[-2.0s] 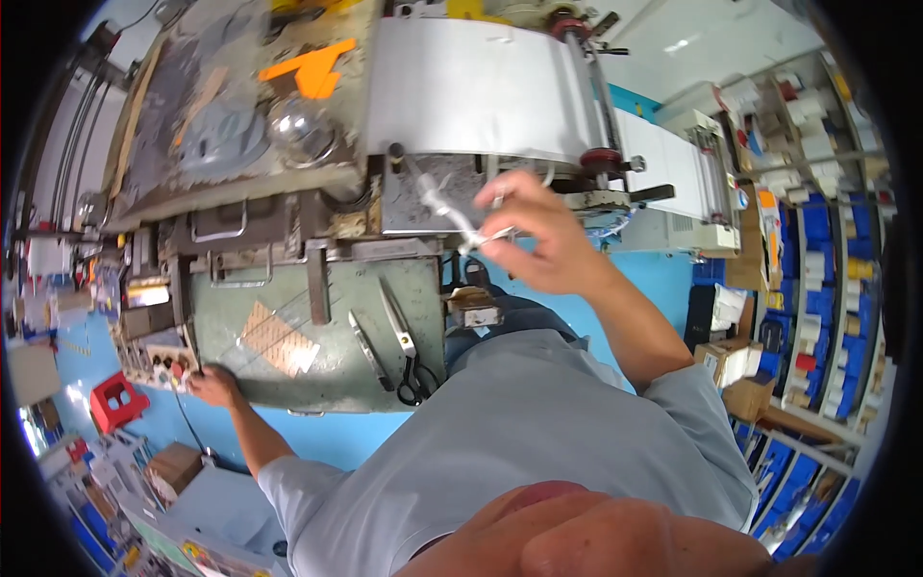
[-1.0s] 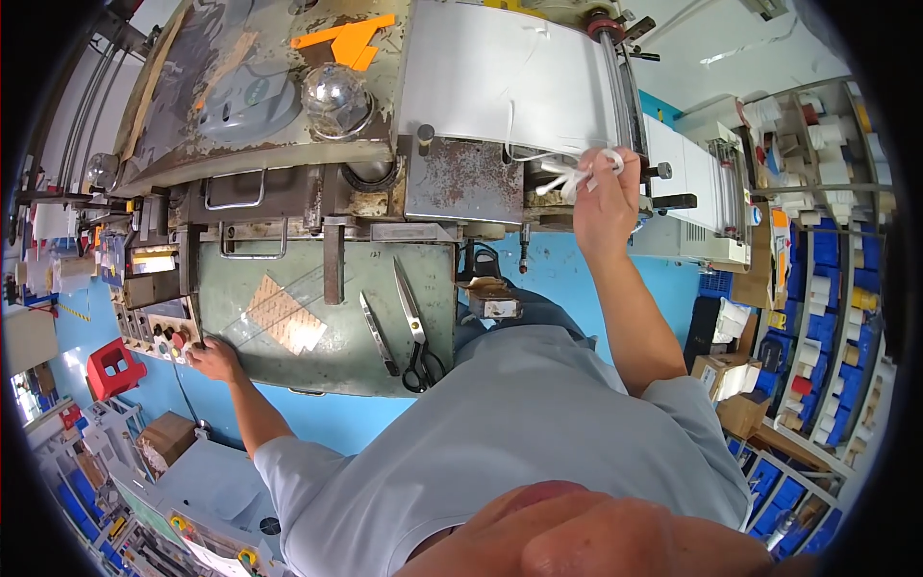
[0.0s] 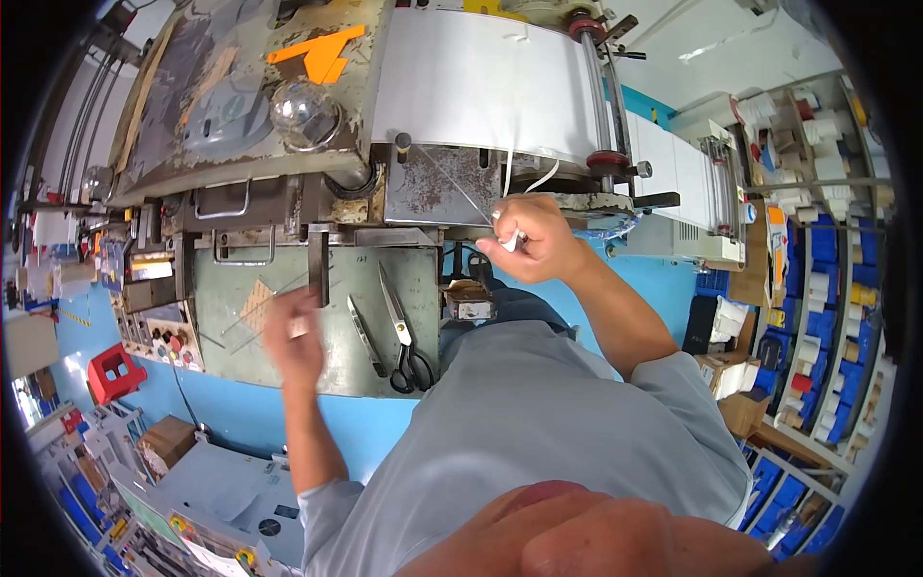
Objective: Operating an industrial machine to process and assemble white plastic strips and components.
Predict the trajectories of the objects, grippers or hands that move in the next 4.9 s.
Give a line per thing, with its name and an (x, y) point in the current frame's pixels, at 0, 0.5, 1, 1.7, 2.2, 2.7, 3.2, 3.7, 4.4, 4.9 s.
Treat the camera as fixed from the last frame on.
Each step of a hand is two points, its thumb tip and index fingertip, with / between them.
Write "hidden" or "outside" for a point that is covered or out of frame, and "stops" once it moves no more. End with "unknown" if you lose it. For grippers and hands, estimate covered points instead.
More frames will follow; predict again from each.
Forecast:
bundle of thin white plastic strips: (512, 235) (538, 221) (492, 257) (508, 200) (522, 196) (536, 190) (526, 196) (527, 202) (510, 158) (502, 179)
left hand: (305, 303)/(302, 291) (486, 173)/(484, 179) (517, 182)/(514, 190) (492, 167)/(489, 169) (483, 164)/(477, 166) (482, 179)/(480, 170) (493, 175)/(491, 160) (498, 178)/(497, 161) (476, 138)/(469, 128) (488, 156)/(492, 131)
right hand: (485, 244)/(510, 239) (506, 224)/(539, 224) (471, 268)/(500, 261) (520, 232)/(526, 215) (547, 201)/(540, 179) (575, 205)/(582, 162) (416, 141)/(413, 125) (424, 126)/(417, 126) (508, 195)/(476, 117) (484, 142)/(467, 126)

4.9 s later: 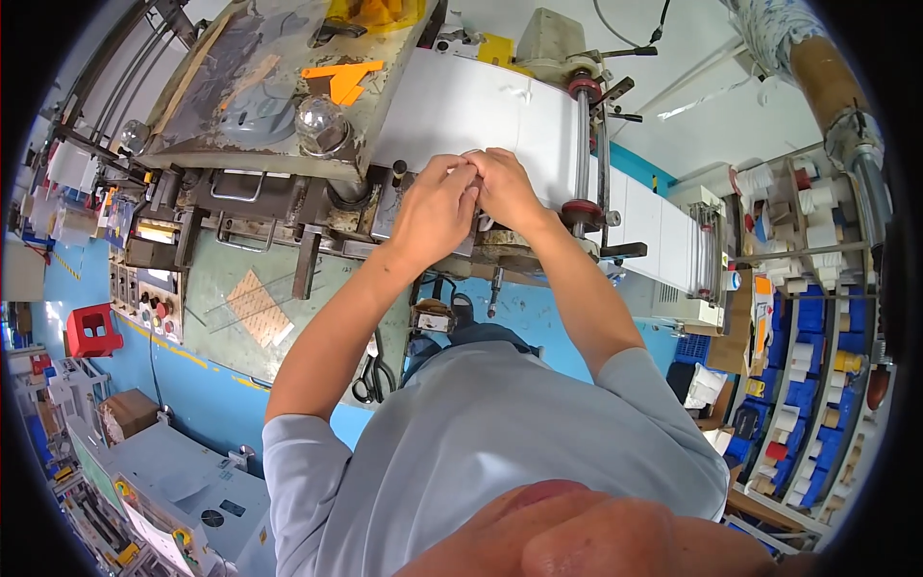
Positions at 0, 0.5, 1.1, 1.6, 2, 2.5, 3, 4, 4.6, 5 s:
bundle of thin white plastic strips: (482, 213) (497, 170) (461, 193) (464, 203) (444, 199) (447, 207) (426, 250) (304, 349) (547, 171) (515, 152)
left hand: (471, 191)/(477, 169) (261, 279)/(259, 275) (184, 320)/(170, 320) (180, 324)/(168, 324) (180, 322)/(167, 323) (179, 324)/(166, 325) (180, 324)/(168, 325) (318, 285)/(314, 263) (473, 154)/(477, 146) (495, 79)/(515, 100)
right hand: (473, 181)/(460, 164) (485, 173)/(486, 169) (454, 196)/(458, 188) (459, 203)/(466, 197) (435, 204)/(442, 201) (436, 211)/(444, 205) (423, 252)/(426, 249) (311, 372)/(315, 347) (591, 153)/(581, 124) (572, 143)/(557, 129)

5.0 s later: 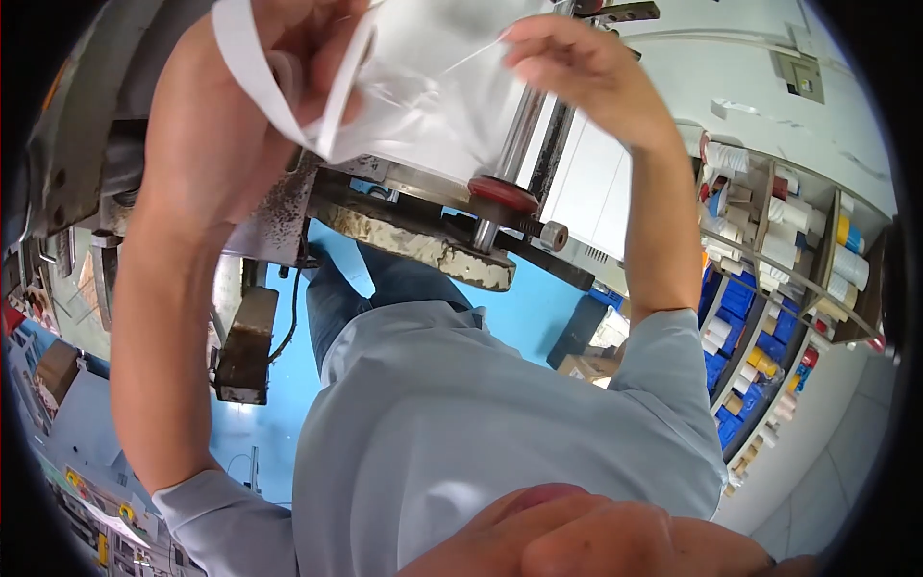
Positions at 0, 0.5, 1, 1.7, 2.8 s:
bundle of thin white plastic strips: (378, 89) (469, 52) (475, 51) (347, 4) (496, 23)
left hand: outside (475, 92)/(475, 25) (426, 93)/(418, 52) outside/(325, 15) (504, 50)/(480, 66)
right hand: (526, 72)/(505, 41) (506, 46)/(482, 38) (673, 49)/(675, 36) (657, 51)/(650, 42) (565, 52)/(539, 17)

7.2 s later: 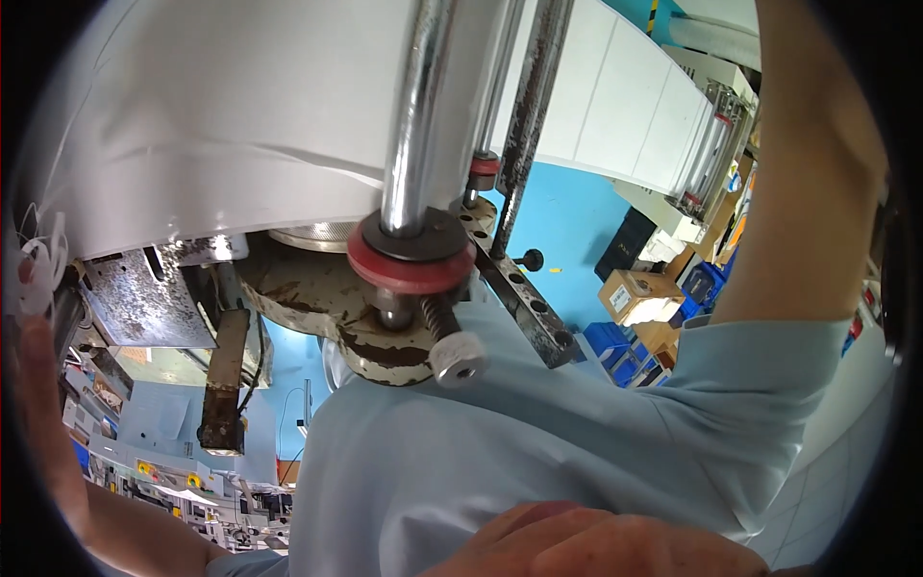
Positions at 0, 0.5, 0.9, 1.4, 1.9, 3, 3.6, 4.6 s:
bundle of thin white plastic strips: hidden hidden hidden (161, 224) (80, 112) (173, 110) stops

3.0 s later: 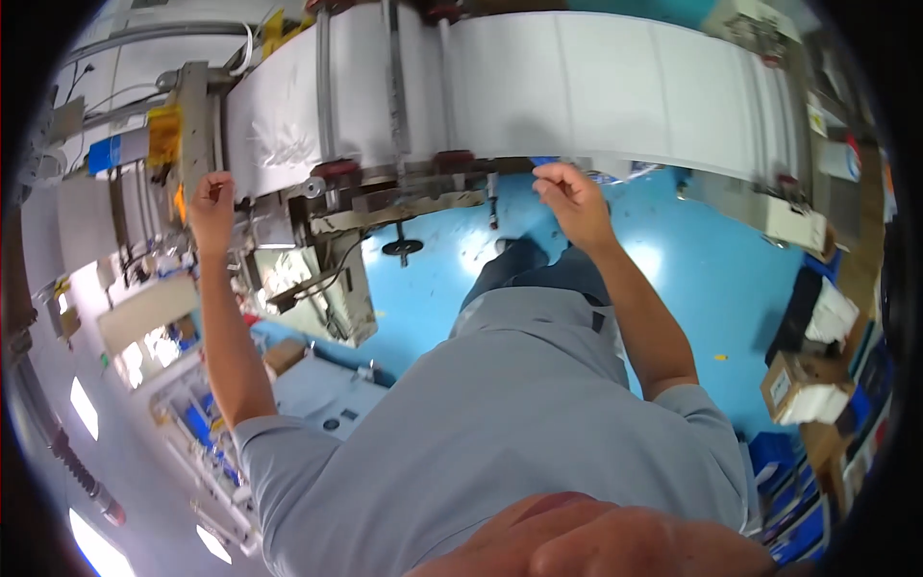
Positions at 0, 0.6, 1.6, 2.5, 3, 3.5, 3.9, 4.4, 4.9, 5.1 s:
left hand: (228, 182)/(229, 179) (289, 184)/(281, 173) (272, 178)/(270, 170) (277, 179)/(275, 171) (281, 179)/(277, 170) (281, 177)/(279, 170) (284, 176)/(282, 168) (296, 169)/(293, 160) (338, 146)/(350, 132) (360, 150)/(368, 136)
right hand: (538, 185)/(534, 174) (448, 120)/(442, 115) (429, 177)/(420, 165) (432, 196)/(430, 185) (428, 187)/(433, 170) (438, 195)/(442, 179) (437, 207)/(440, 192) (445, 195)/(444, 188) (457, 183)/(454, 171) (458, 181)/(455, 170)

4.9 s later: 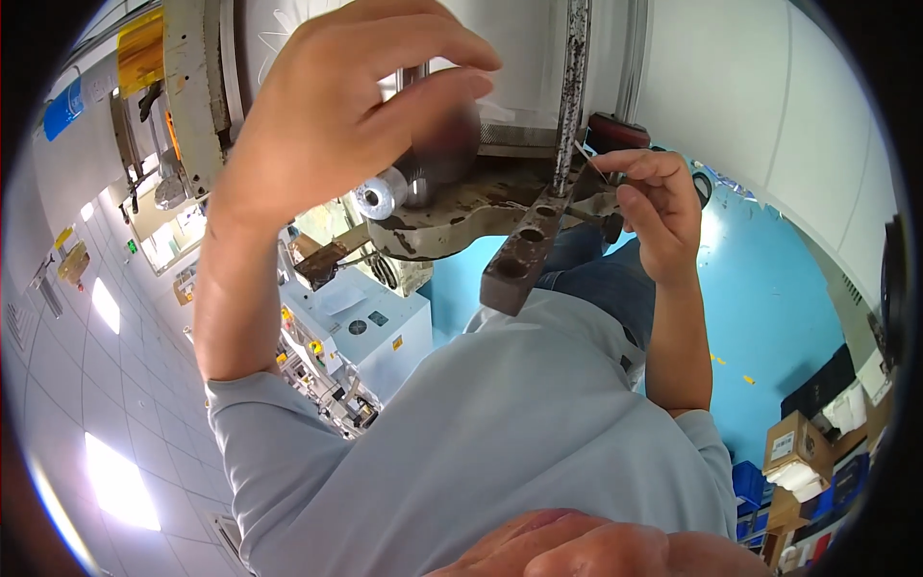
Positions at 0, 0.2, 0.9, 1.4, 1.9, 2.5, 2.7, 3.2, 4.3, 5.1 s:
left hand: (447, 86)/(478, 60) (496, 105)/(516, 75) outside outside outside outside outside outside outside outside
right hand: (628, 191)/(633, 174) (629, 185)/(633, 168) (641, 154)/(644, 139) outside outside outside unknown

